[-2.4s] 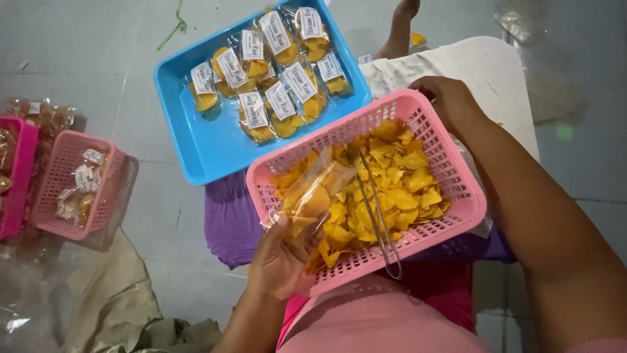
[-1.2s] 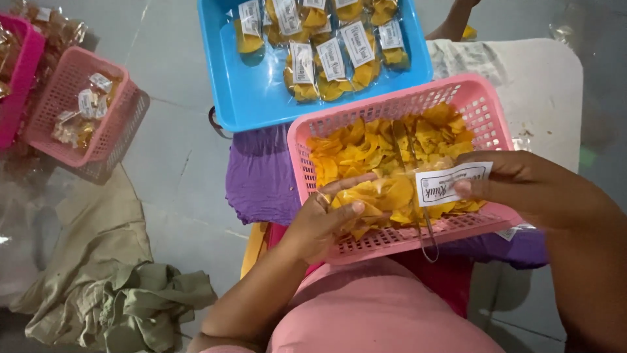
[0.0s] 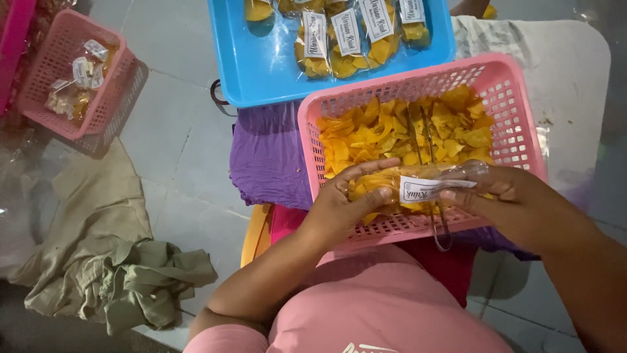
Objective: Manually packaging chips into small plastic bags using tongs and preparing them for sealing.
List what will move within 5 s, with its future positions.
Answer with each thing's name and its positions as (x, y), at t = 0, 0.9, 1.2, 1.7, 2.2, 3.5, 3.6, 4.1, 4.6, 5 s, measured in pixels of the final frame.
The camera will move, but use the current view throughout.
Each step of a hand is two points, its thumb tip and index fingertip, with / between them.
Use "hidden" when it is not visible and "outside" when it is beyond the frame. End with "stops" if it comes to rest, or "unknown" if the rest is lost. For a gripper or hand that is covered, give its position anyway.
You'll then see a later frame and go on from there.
clear plastic bag of chips: (404, 186) (413, 181) (413, 178) (414, 181) (419, 184) (446, 179) (440, 180) (438, 172) (433, 180) (439, 187)
white printed paper label: (434, 189) (423, 190) (419, 189) (406, 193) (407, 198) (438, 200) (435, 203) (434, 196) (441, 195) (447, 194)
left hand: (388, 196)/(396, 164) (380, 187)/(396, 160) (379, 188)/(394, 159) (383, 198)/(390, 160) (384, 200)/(385, 173) (418, 173)/(419, 165) (415, 176)/(415, 170) (402, 175)/(399, 168) (416, 197)/(402, 195) (415, 186)/(401, 155)
right hand: (455, 200)/(442, 199) (456, 192)/(458, 172) (460, 198)/(466, 181) (465, 209)/(481, 175) (486, 214)/(490, 192) (485, 202)/(517, 162) (469, 194)/(501, 154) (464, 182)/(468, 166) (465, 190)/(470, 181) (480, 169)/(482, 160)

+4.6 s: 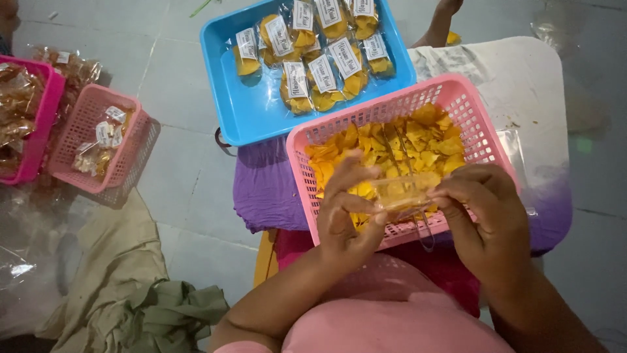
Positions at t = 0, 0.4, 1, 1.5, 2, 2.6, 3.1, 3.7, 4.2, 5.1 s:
clear plastic bag of chips: (407, 194) (416, 200) (229, 56) (235, 56) (238, 57) (224, 47) stops
white printed paper label: (419, 207) (424, 205) (229, 52) (234, 49) (237, 51) (224, 41) stops
left hand: (391, 210)/(375, 209) (392, 200)/(376, 174) (210, 47)/(209, 49) (215, 33)/(214, 36) (221, 39)/(205, 29) (347, 212)/(354, 184) (425, 277)/(443, 273) (444, 328)/(455, 324) (452, 319)/(461, 309) (406, 224)/(408, 202)
right hand: (436, 200)/(438, 192) (448, 181)/(449, 172) (536, 173)/(538, 151) unknown

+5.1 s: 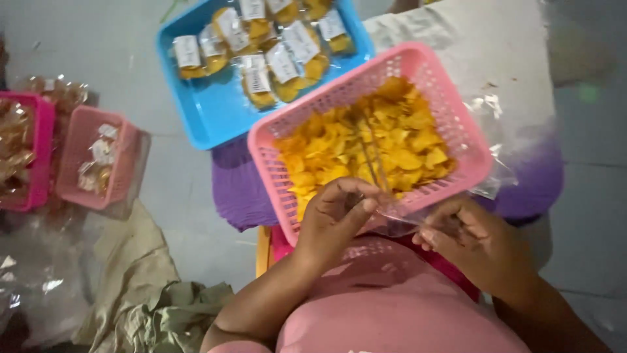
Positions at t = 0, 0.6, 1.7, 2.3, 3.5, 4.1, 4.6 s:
clear plastic bag: (400, 216) (386, 240) (381, 158) (352, 182) (344, 194) (315, 191) (314, 198)
left hand: (373, 213)/(373, 191) (368, 215)/(367, 186) (360, 220)/(347, 191) (323, 190)/(314, 192) (326, 198)/(316, 194) (318, 190)/(319, 188) (319, 195)/(319, 188)
right hand: (432, 241)/(433, 224) (404, 234)/(401, 204) (388, 200)/(383, 183) (384, 199)/(383, 173) (375, 213)/(374, 197) (390, 203)/(388, 189) (383, 207)/(368, 187)

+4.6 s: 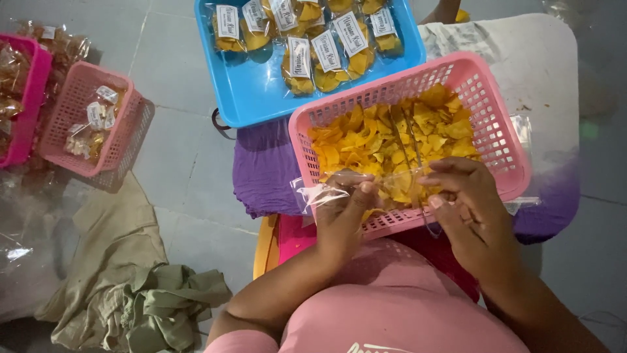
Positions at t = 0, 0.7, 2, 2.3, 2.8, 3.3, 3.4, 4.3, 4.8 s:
clear plastic bag: (362, 191) (377, 191) (377, 196) (353, 186) (307, 176) (307, 179) (308, 180) (314, 182) (314, 180)
metal tongs: (411, 159) (411, 159) (411, 159) (411, 159) (449, 161) (507, 160) (531, 174) (519, 195) (518, 199)
left hand: (369, 189)/(368, 182) (353, 178)/(381, 173) (339, 168)/(346, 150) (313, 153)/(320, 137) (260, 156)/(262, 144) (260, 155)/(263, 142) (259, 157)/(261, 143) (269, 157)/(272, 142) (270, 157)/(273, 142)
right hand: (435, 208)/(423, 186) (407, 223)/(394, 199) (410, 238)/(376, 221) (412, 237)/(393, 213) (481, 213)/(486, 189) (569, 172)/(565, 161) (621, 212)/(622, 185) (587, 198)/(592, 183) (574, 200)/(585, 185)

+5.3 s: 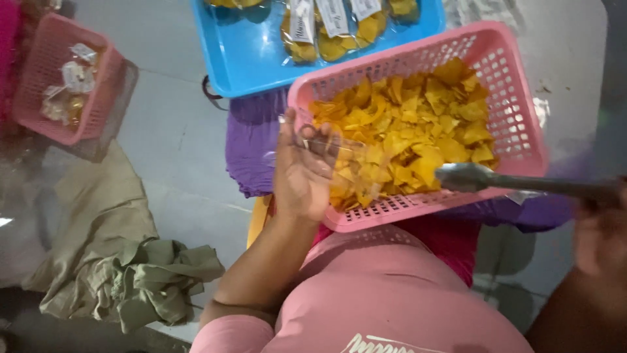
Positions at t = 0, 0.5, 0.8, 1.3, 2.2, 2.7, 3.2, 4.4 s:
clear plastic bag: (331, 157) (343, 159) (351, 162) (380, 161) (338, 141) (334, 141) (330, 143) (342, 147)
metal tongs: (534, 184) (519, 181) (506, 168) (482, 178) (517, 175) (511, 188) (498, 215) (541, 158)
left hand: (286, 129)/(291, 110) (305, 130)/(315, 110) (319, 129)/(331, 106) (332, 129)/(348, 114) (289, 121)/(304, 99) (282, 123)/(296, 101) (281, 125)/(294, 101) (303, 129)/(312, 104)
right hand: (613, 199)/(611, 184) (595, 202)/(601, 173) (599, 159)/(597, 138) (536, 192)/(565, 175) (588, 177)/(593, 166) (572, 218)/(596, 191) (510, 235)/(546, 222) (623, 185)/(610, 170)

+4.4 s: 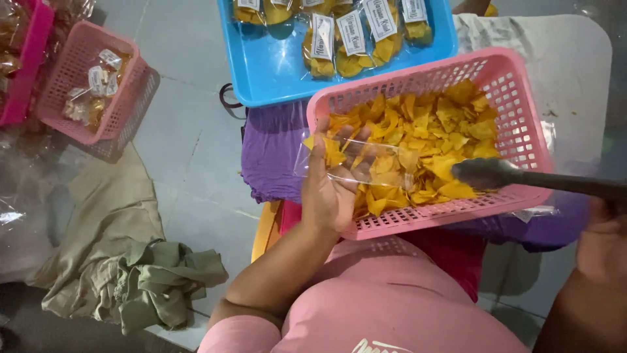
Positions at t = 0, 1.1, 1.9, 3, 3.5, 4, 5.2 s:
clear plastic bag: (353, 162) (361, 154) (354, 153) (362, 155) (381, 159) (350, 142) (336, 148)
metal tongs: (544, 180) (563, 169) (490, 230) (557, 161) (505, 173) (558, 175) (475, 169)
left hand: (317, 143)/(325, 119) (322, 135)/(340, 120) (315, 137)/(325, 115) (322, 138)/(332, 116) (337, 138)/(353, 124) (298, 129)/(318, 108) (289, 131)/(306, 109)
right hand: (624, 210)/(611, 195) outside/(620, 195) (498, 275)/(506, 262) outside (609, 181)/(622, 152) outside (513, 169)/(517, 147)

